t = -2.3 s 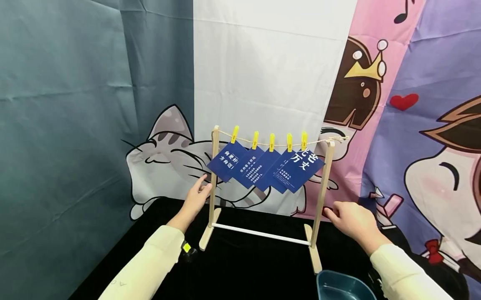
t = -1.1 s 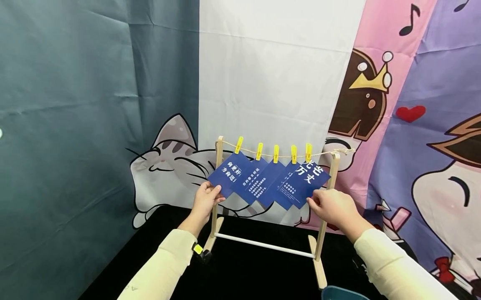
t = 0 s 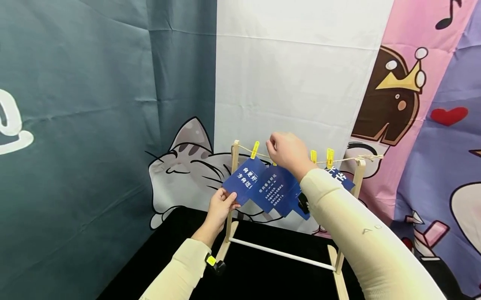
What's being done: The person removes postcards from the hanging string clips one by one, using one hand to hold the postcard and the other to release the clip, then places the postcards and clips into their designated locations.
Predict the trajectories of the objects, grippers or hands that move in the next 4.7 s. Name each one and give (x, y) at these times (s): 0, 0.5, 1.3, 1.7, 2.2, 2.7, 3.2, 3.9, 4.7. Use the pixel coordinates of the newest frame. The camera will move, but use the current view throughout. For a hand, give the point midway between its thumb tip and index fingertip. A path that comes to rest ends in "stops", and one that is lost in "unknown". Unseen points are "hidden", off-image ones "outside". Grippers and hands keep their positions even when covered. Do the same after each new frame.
blue postcard with two bold text lines: (245, 180) (245, 179) (244, 180) (240, 185) (236, 190) (231, 196) (228, 202) (230, 233) (234, 261)
yellow clothespin: (255, 150) (255, 150) (254, 150) (257, 143) (259, 140) (269, 139) (282, 141) (290, 147) (312, 197)
left hand: (234, 194) (234, 193) (233, 193) (229, 198) (224, 202) (219, 209) (214, 216) (222, 240) (227, 270)
right hand: (270, 145) (258, 138) (255, 142) (257, 136) (259, 132) (271, 131) (281, 136) (285, 144) (313, 194)

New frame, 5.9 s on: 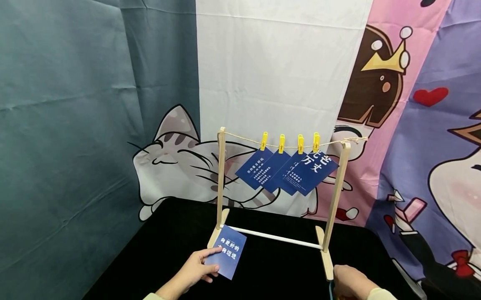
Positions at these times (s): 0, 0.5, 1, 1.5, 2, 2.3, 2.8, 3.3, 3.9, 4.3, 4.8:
blue postcard with two bold text lines: (226, 251) (228, 253) (229, 261) (225, 269) stops
left hand: (220, 260) (221, 263) (221, 269) (218, 279) (217, 275) (223, 243) (237, 193) (241, 175) stops

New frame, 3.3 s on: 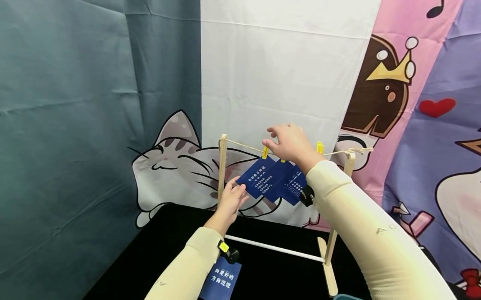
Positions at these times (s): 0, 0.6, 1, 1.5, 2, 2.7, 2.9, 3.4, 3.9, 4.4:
blue postcard with small white text: (258, 177) (257, 178) (257, 178) (256, 175) (255, 174) (255, 174) (255, 174) (252, 177) (244, 188) (236, 218)
yellow clothespin: (266, 151) (266, 149) (266, 148) (268, 145) (267, 143) (269, 141) (269, 142) (268, 141) (270, 135) (276, 136)
left hand: (242, 182) (241, 183) (240, 183) (239, 182) (239, 181) (240, 180) (239, 180) (237, 184) (229, 194) (226, 222)

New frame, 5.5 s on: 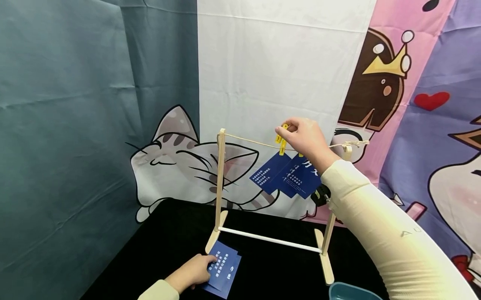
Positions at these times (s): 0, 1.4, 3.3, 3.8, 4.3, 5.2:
blue postcard with small white text: (219, 265) (226, 274) stops
yellow clothespin: (281, 134) (342, 212) hidden hidden hidden hidden
left hand: (209, 271) (216, 244) (216, 237) (226, 228) (247, 199) (256, 181)
right hand: (279, 128) (340, 205) outside (350, 281) (332, 203) (282, 132)

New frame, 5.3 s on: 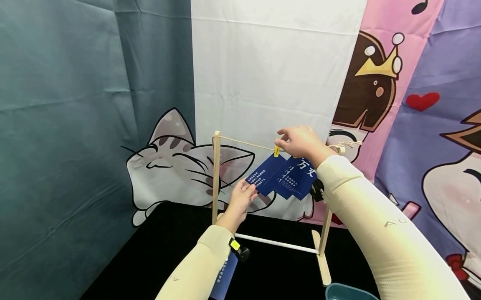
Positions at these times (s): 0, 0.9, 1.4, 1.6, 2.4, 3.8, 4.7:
blue postcard with corner text: (267, 175) (266, 176) (264, 176) (259, 179) (246, 202) (220, 269) (219, 274)
yellow clothespin: (277, 148) (277, 146) (279, 140) (280, 132) (291, 133) (306, 141) (324, 151)
left hand: (253, 183) (252, 185) (249, 186) (245, 189) (239, 213) (208, 278) (210, 280)
right hand: (276, 136) (277, 138) (279, 131) (281, 125) (291, 127) (307, 134) (327, 143)

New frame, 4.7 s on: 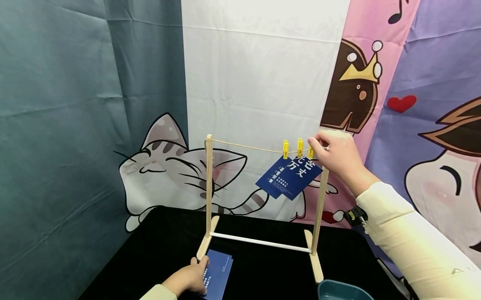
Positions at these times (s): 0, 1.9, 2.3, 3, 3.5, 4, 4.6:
left hand: (205, 281) (210, 249) (210, 249) (212, 249) (238, 212) (259, 180) (261, 183)

